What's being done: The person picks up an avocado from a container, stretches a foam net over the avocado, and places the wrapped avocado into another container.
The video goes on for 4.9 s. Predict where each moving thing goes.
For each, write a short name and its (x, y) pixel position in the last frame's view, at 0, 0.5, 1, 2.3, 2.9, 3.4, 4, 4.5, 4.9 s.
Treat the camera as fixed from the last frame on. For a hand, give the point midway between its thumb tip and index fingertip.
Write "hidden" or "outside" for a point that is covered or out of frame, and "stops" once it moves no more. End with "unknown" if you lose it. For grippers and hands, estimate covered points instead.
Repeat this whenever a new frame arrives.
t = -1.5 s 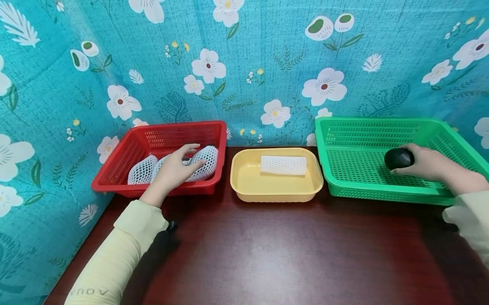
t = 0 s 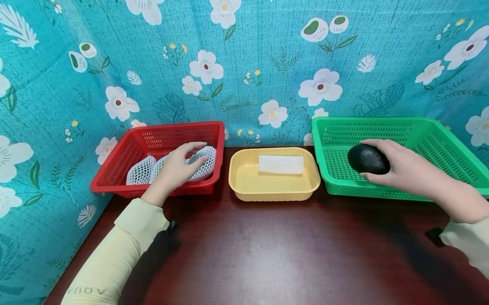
dark green avocado: (368, 160) (354, 169) (334, 183) (294, 217) (286, 226) stops
left hand: (210, 152) (217, 148) (230, 148) (264, 158) (270, 158) (275, 161) (275, 163) (271, 168) (272, 166)
right hand: (366, 160) (352, 169) (331, 183) (292, 218) (284, 227) stops

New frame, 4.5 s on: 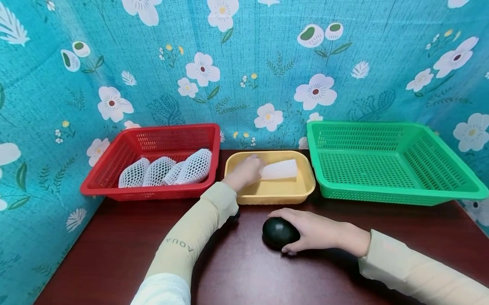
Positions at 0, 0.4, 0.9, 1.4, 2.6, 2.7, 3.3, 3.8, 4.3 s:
white foam net sleeve: (277, 170) (279, 176) (279, 168) (280, 165) (275, 167) (273, 168) (265, 180) (265, 186) (262, 194)
left hand: (267, 170) (268, 169) (267, 167) (267, 166) (262, 171) (261, 173) (255, 187) (257, 193) (260, 202)
right hand: (280, 233) (279, 233) (279, 232) (279, 228) (294, 197) (296, 196) (300, 189) (297, 189) (293, 196)

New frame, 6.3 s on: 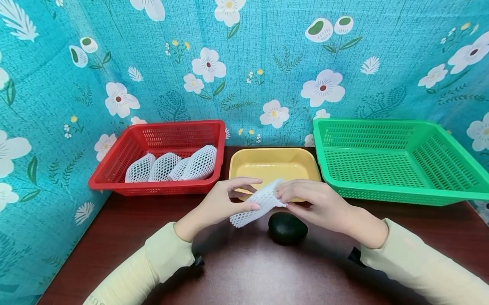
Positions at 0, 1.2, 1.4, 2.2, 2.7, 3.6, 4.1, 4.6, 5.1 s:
white foam net sleeve: (258, 202) (257, 202) (257, 202) (259, 205) (249, 197) (239, 201) stops
left hand: (264, 195) (253, 192) (251, 192) (267, 207) (253, 200) (244, 203) stops
right hand: (286, 206) (290, 212) (291, 212) (285, 207) (290, 211) (290, 227) stops

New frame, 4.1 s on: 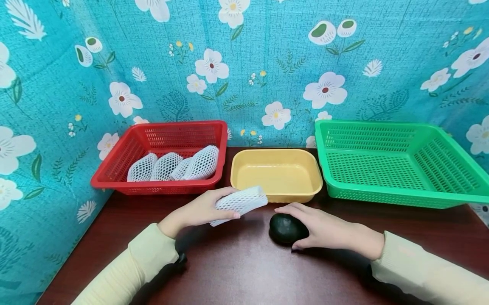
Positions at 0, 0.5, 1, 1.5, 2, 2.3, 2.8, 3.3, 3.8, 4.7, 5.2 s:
dark green avocado: (289, 229) (288, 230) (290, 230) (295, 217) (296, 210) (292, 209) (292, 206) (286, 209) (281, 208) (277, 210) (275, 209)
white foam net sleeve: (240, 202) (240, 204) (241, 205) (240, 205) (246, 208) (248, 209) (250, 207) (254, 207) (255, 207) (260, 209) (264, 209)
left hand: (245, 204) (245, 205) (245, 207) (245, 208) (250, 212) (252, 213) (254, 210) (261, 209) (264, 209) (272, 210) (277, 211)
right hand: (288, 228) (288, 229) (290, 229) (294, 218) (295, 212) (291, 211) (290, 209) (287, 210) (285, 210) (285, 212) (285, 215)

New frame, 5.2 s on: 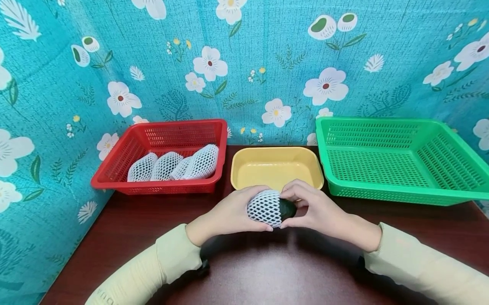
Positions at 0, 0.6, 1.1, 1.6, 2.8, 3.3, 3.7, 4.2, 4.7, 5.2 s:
dark green avocado: (274, 208) (275, 208) (276, 203) (272, 202) (267, 203) (265, 203) (264, 203) (262, 203) (256, 198) (236, 184)
white foam net sleeve: (264, 208) (268, 209) (266, 202) (268, 201) (268, 202) (268, 202) (267, 203) (265, 203) (258, 198) (238, 184)
left hand: (277, 211) (277, 212) (266, 202) (270, 200) (270, 202) (268, 203) (267, 203) (266, 202) (259, 197) (240, 184)
right hand: (285, 214) (288, 211) (296, 204) (298, 206) (297, 207) (301, 204) (313, 198) (324, 200) (331, 197) (333, 194)

